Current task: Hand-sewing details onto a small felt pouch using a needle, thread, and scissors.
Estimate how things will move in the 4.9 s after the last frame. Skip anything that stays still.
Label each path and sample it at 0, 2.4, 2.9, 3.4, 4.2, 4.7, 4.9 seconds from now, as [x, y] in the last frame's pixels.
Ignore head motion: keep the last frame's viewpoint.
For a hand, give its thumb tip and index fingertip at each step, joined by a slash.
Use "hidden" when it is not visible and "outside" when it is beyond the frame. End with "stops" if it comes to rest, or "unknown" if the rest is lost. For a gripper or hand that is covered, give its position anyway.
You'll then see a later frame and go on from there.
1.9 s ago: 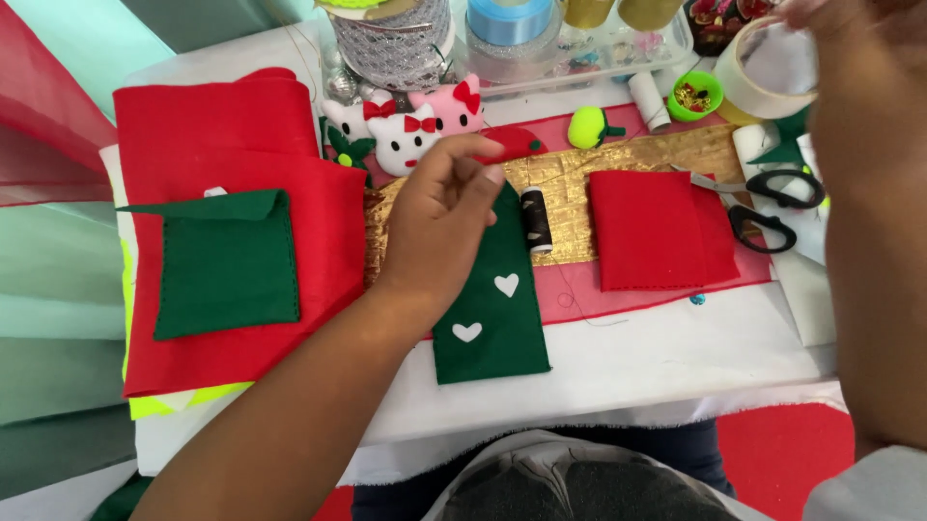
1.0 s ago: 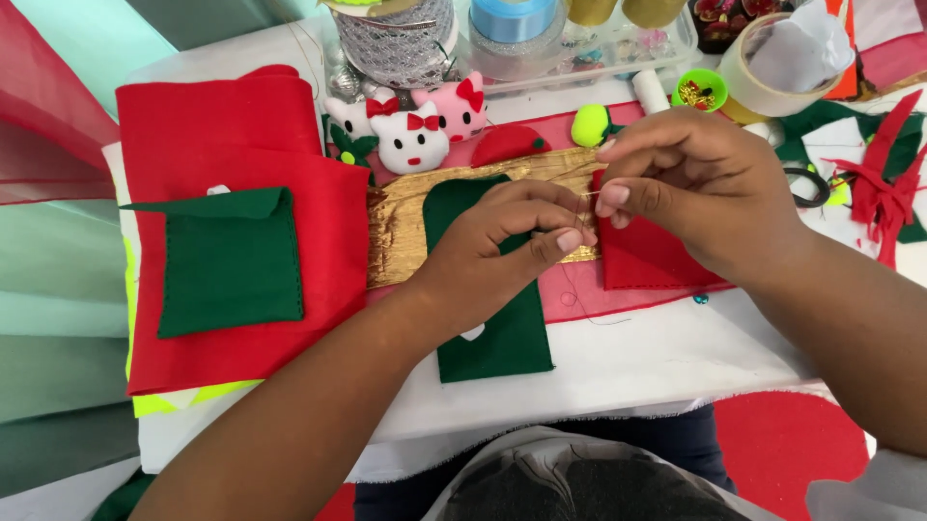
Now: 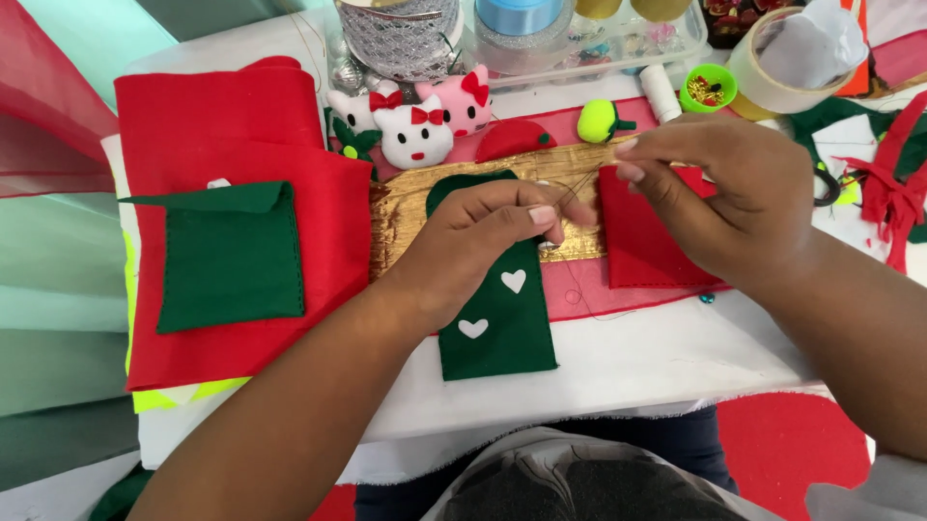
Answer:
sewing needle with black thread: [591, 175] [569, 190] [569, 198] [570, 193] [560, 195] [561, 202] [561, 204]
left hand: [546, 212]/[557, 241] [535, 213]/[552, 234] [547, 211]/[563, 241] [546, 205]/[554, 233] [534, 189]/[545, 201] [537, 193]/[555, 210] [537, 187]/[557, 192]

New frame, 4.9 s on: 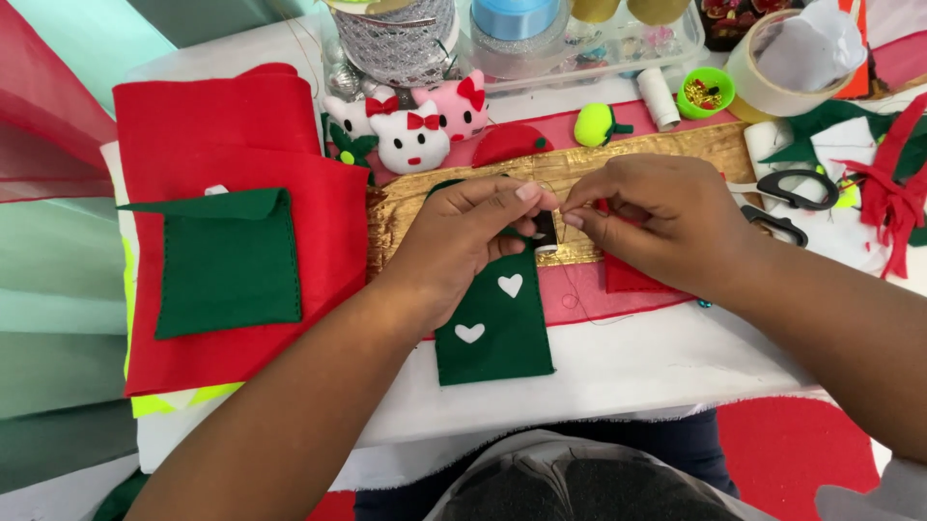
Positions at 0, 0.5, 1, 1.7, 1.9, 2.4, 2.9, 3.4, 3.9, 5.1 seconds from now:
sewing needle with black thread: [558, 207] [561, 207] [570, 186] [553, 222] [557, 221] [555, 224] [563, 207] [574, 217] [571, 206] [569, 204]
left hand: [533, 191]/[554, 195] [539, 199]/[521, 173] [531, 193]/[544, 168] [552, 228]/[570, 169] [546, 229]/[564, 172] [559, 238]/[578, 171] [548, 241]/[564, 190] [567, 235]/[583, 221] [557, 218]/[568, 209] [559, 218]/[559, 220]
right hand: [572, 217]/[569, 204] [578, 215]/[575, 200] [589, 188]/[585, 183] [569, 223]/[555, 216] [570, 217]/[558, 211] [569, 217]/[554, 207] [572, 198]/[555, 196] [569, 204]/[551, 206] [567, 211]/[555, 207] [582, 190]/[579, 196]

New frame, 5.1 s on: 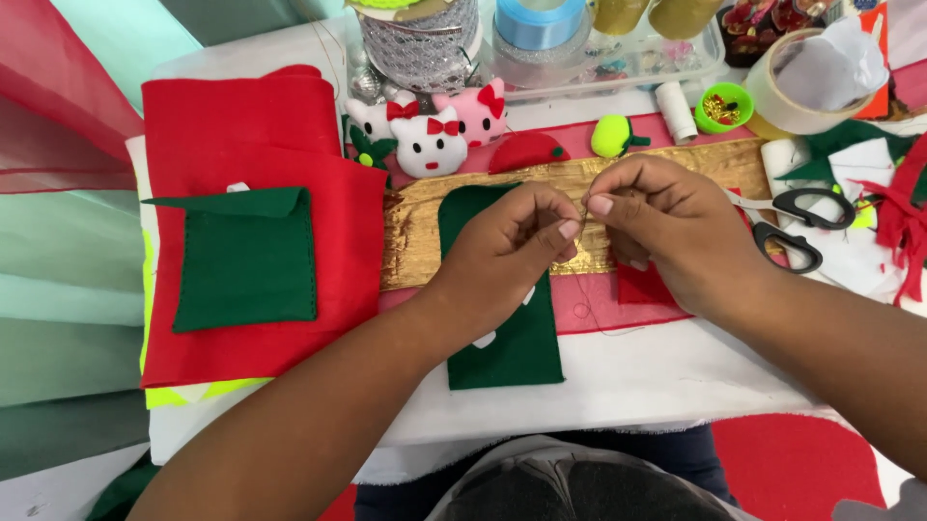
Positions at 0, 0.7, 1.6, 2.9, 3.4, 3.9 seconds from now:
left hand: [574, 227]/[574, 230] [556, 210]/[560, 212] [562, 217]/[561, 218] [556, 213]/[555, 213] [565, 221]/[565, 220] [565, 225]/[565, 224]
right hand: [597, 201]/[593, 206] [590, 207]/[588, 211] [589, 206]/[586, 211] [585, 210]/[575, 207] [585, 214]/[579, 201] [589, 210]/[587, 202]

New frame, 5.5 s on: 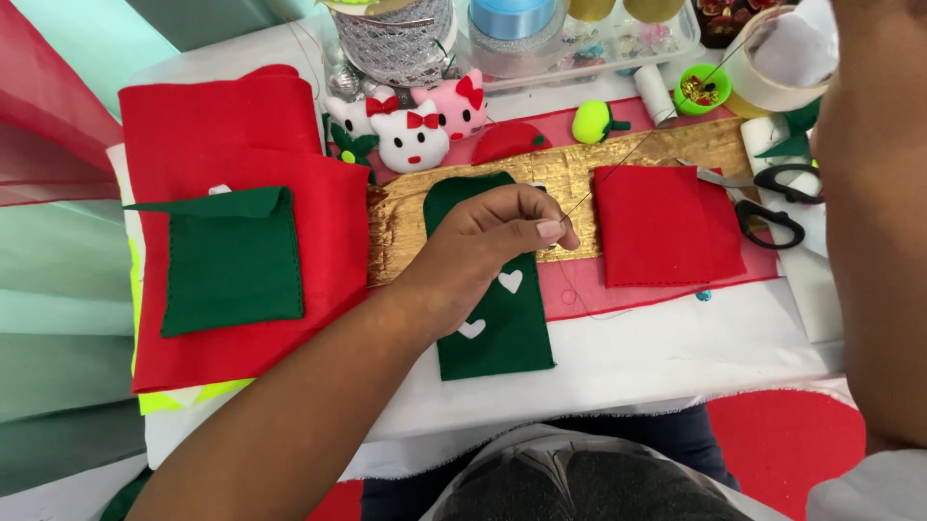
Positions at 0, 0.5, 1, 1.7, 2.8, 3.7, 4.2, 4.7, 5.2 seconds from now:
sewing needle with black thread: [582, 201] [587, 212] [575, 210] [548, 182] [591, 212] [613, 229] [534, 235] [542, 192] [557, 234]
left hand: [556, 226]/[561, 232] [564, 232]/[570, 238] [552, 230]/[553, 237] [529, 191]/[532, 191] [569, 273]/[582, 277] [595, 386]/[606, 400] [512, 187]/[514, 190] [512, 196]/[525, 179] [552, 211]/[575, 219]

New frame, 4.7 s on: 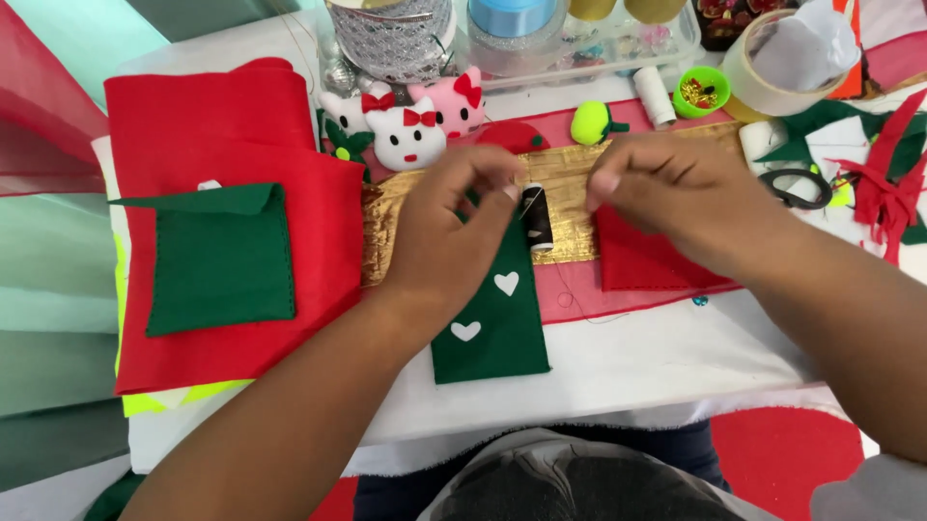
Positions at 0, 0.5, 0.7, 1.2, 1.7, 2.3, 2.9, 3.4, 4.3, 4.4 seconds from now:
sewing needle with black thread: [542, 191] [557, 234] [547, 235] [522, 189] [507, 181] [505, 176] [505, 179] [545, 205] [558, 214] [560, 196]
left hand: [512, 195]/[524, 178] [552, 211]/[575, 220] [547, 211]/[562, 206] [478, 159]/[491, 165] [457, 150]/[471, 152] [455, 145]/[472, 145] [455, 147]/[474, 146] [514, 182]/[527, 186] [528, 199]/[542, 178] [524, 195]/[527, 153]
right hand: [596, 182]/[585, 211] [560, 256]/[561, 236] [556, 264]/[552, 250] [567, 222]/[559, 265] [570, 207]/[564, 244] [575, 218]/[566, 247] [580, 216]/[572, 237] [566, 211]/[559, 220] [583, 230]/[576, 245] [604, 190]/[592, 199]

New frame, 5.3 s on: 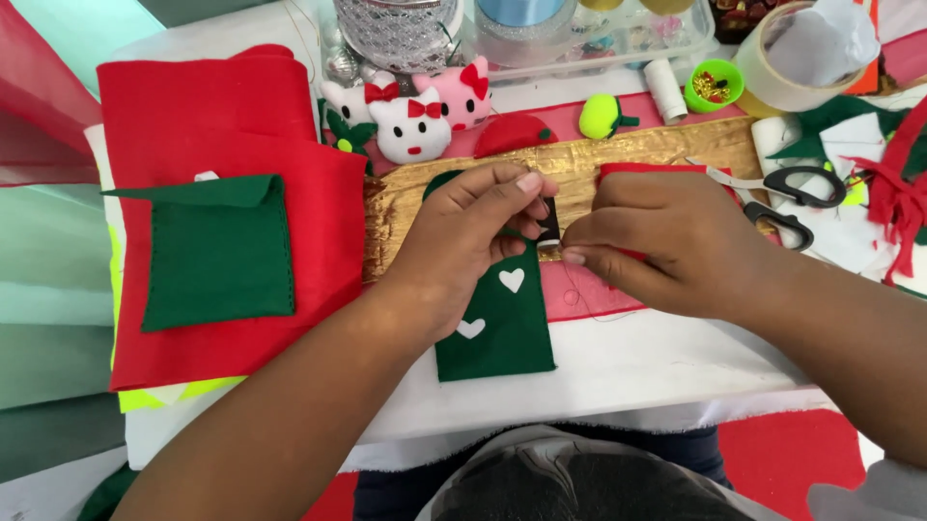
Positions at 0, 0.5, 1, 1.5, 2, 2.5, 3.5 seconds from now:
sewing needle with black thread: [558, 221] [572, 225] [577, 238] [568, 237] [568, 201] [571, 193] [580, 194]
left hand: [533, 178]/[553, 189] [561, 213]/[558, 235] [568, 224]/[566, 247] [546, 200]/[557, 219] [555, 198]/[551, 200] [557, 203]/[555, 206] [568, 212]/[572, 207]
right hand: [573, 254]/[565, 243] [580, 235]/[573, 231] [581, 252]/[586, 257] [575, 247]/[584, 238] [583, 219]/[583, 205] [589, 203]/[588, 180] [593, 201]/[608, 184]

